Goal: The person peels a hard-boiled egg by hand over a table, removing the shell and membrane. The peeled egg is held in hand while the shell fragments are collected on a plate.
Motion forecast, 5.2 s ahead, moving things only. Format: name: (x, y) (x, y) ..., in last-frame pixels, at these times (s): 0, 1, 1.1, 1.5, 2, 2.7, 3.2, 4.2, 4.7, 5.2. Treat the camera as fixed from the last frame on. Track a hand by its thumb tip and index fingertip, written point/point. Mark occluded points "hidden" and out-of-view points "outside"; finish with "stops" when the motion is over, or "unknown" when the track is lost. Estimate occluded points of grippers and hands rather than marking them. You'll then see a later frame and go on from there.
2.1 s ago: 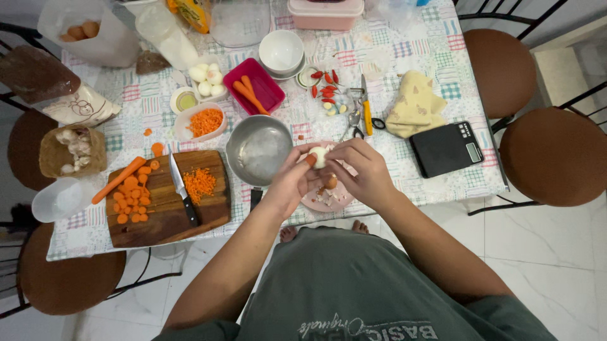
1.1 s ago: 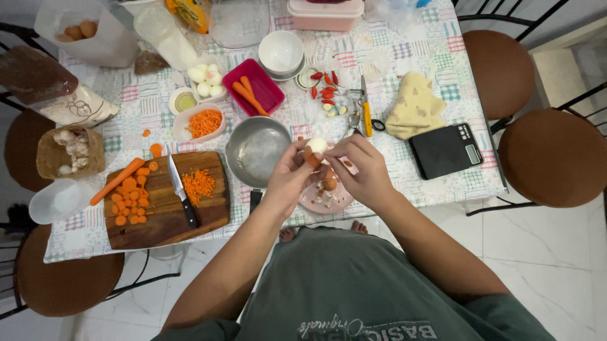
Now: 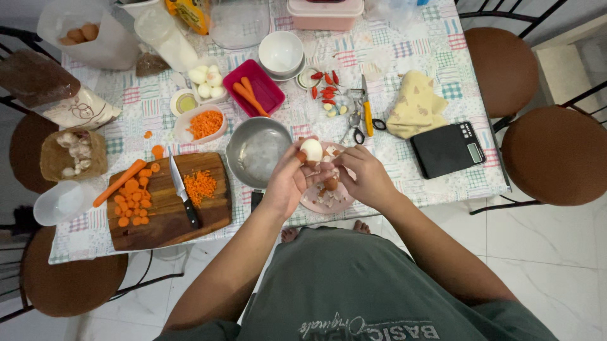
hard-boiled egg: (311, 151) (318, 154) (318, 154) (317, 153) (325, 155) (323, 154) (322, 153) (322, 159) (318, 162) (315, 166)
left hand: (299, 150)/(314, 142) (305, 154)/(320, 145) (307, 155)/(321, 147) (309, 154)/(320, 146) (317, 158)/(327, 147) (319, 162)/(326, 151) (312, 156)/(321, 150) (315, 162)/(322, 164) (308, 159)/(320, 162) (318, 165)/(322, 163)
right hand: (340, 172)/(335, 166) (331, 161)/(331, 154) (332, 161)/(332, 154) (328, 165)/(330, 154) (336, 171)/(340, 164) (336, 169)/(337, 161) (331, 171)/(328, 157) (327, 182)/(327, 172) (330, 182)/(327, 173) (331, 187)/(329, 179)

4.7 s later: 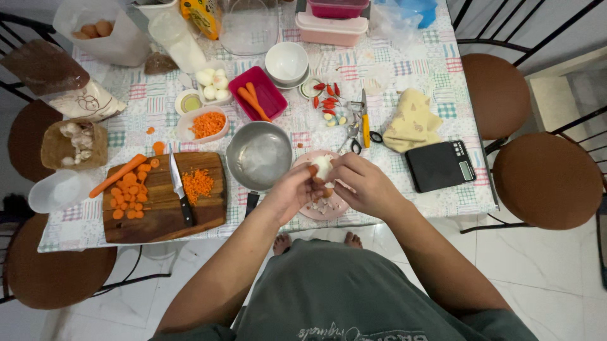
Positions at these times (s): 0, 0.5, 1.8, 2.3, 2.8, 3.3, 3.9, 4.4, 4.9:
left hand: (311, 165)/(322, 168) (320, 171)/(324, 170) (321, 175)/(317, 160) (323, 179)/(320, 160) (318, 176)/(311, 155) (321, 177)/(318, 158) (317, 172)/(311, 158) (314, 167)/(309, 158) (311, 165)/(308, 159)
right hand: (333, 187)/(330, 178) (333, 193)/(332, 185) (330, 177)/(330, 163) (334, 166)/(337, 165) (339, 165)/(339, 159) (330, 171)/(329, 163) (328, 172)/(331, 163) (331, 169)/(333, 159) (327, 171)/(327, 160)

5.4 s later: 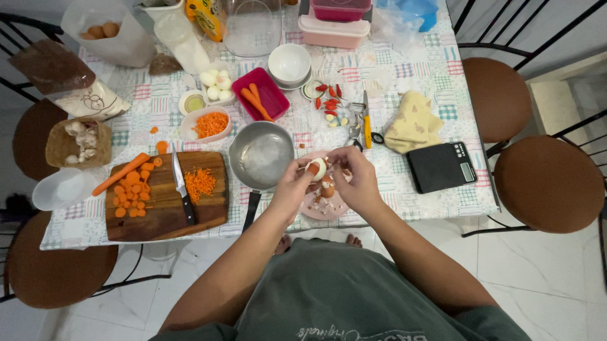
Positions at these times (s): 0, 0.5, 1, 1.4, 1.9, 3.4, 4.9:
hard-boiled egg: (317, 169) (319, 172) (317, 173) (313, 175) (315, 173) (306, 177) (333, 166)
left hand: (313, 167)/(315, 162) (318, 169)/(322, 163) (307, 165)/(321, 163) (313, 173)/(318, 170) (311, 169)/(317, 168) (295, 164)/(315, 166) (336, 184)/(344, 149)
right hand: (334, 167)/(332, 158) (328, 170)/(329, 161) (337, 165)/(336, 158) (330, 174)/(330, 164) (323, 181)/(325, 166) (337, 183)/(326, 170) (352, 178)/(354, 174)

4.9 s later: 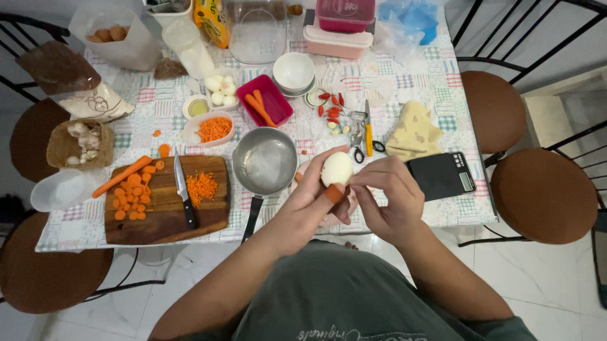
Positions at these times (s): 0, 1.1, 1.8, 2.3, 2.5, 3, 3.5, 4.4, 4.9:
hard-boiled egg: (337, 170) (341, 166) (343, 169) (342, 170) (343, 174) (342, 169) (340, 167) (339, 164) (351, 168)
left hand: (340, 187)/(347, 153) (339, 175)/(358, 151) (342, 186)/(357, 148) (352, 191)/(351, 157) (349, 198)/(351, 161) (354, 194)/(343, 155) (354, 187)/(341, 149) (343, 188)/(342, 138) (345, 194)/(352, 139)
right hand: (355, 182)/(358, 178) (354, 162)/(359, 156) (366, 156)/(367, 153) (349, 183)/(351, 162) (359, 171)/(361, 163) (359, 166)/(364, 158) (356, 174)/(361, 161) (353, 173)/(347, 149) (373, 173)/(364, 153)

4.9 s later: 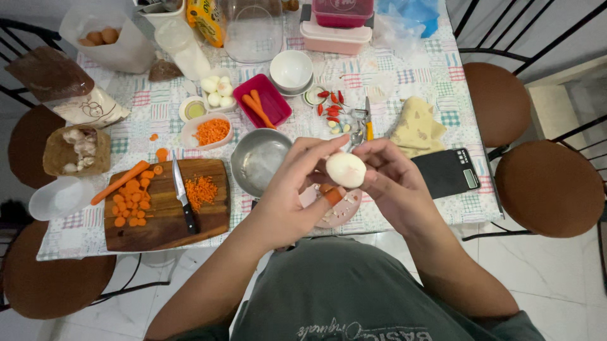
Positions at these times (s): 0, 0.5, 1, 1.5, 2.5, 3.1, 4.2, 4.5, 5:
hard-boiled egg: (346, 170) (342, 179) (340, 188) (337, 187) (324, 165) (328, 170) (309, 158) (313, 160) (318, 159)
left hand: (340, 196)/(346, 140) (344, 200)/(340, 163) (348, 207)/(337, 173) (351, 208)/(328, 169) (324, 183)/(322, 136) (337, 189)/(330, 145) (317, 174)/(308, 139) (318, 174)/(311, 139) (321, 176)/(314, 140)
right hand: (370, 174)/(360, 153) (358, 186)/(365, 177) (358, 193)/(368, 185) (388, 177)/(393, 174) (336, 175)/(344, 162) (357, 168)/(361, 162) (341, 178)/(343, 173) (347, 181)/(342, 175) (337, 166)/(338, 149)

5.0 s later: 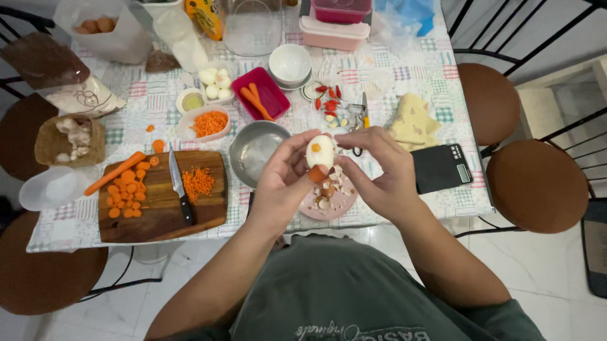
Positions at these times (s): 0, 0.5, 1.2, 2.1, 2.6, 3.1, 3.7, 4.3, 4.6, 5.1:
hard-boiled egg: (321, 152) (319, 154) (312, 157) (320, 156) (326, 162) (300, 164) (304, 169) (304, 175) (324, 170) (352, 154)
pale yellow cloth: (413, 123) (413, 123) (413, 123) (413, 123) (413, 123) (413, 123) (413, 123) (413, 123) (413, 123) (390, 142)
left hand: (323, 169)/(317, 134) (323, 171)/(318, 136) (315, 166)/(318, 133) (322, 161)/(325, 138) (320, 166)/(331, 147) (280, 154)/(310, 148) (321, 170)/(322, 161) (321, 175)/(321, 169) (340, 167)/(340, 164) (368, 146)/(368, 142)
right hand: (340, 160)/(341, 142) (347, 152)/(348, 147) (345, 162)/(350, 162) (344, 161)/(350, 157) (347, 154)/(352, 148) (336, 179)/(337, 175) (332, 171)/(331, 165) (354, 175)/(355, 164) (393, 142)/(395, 136) (398, 131)/(403, 123)

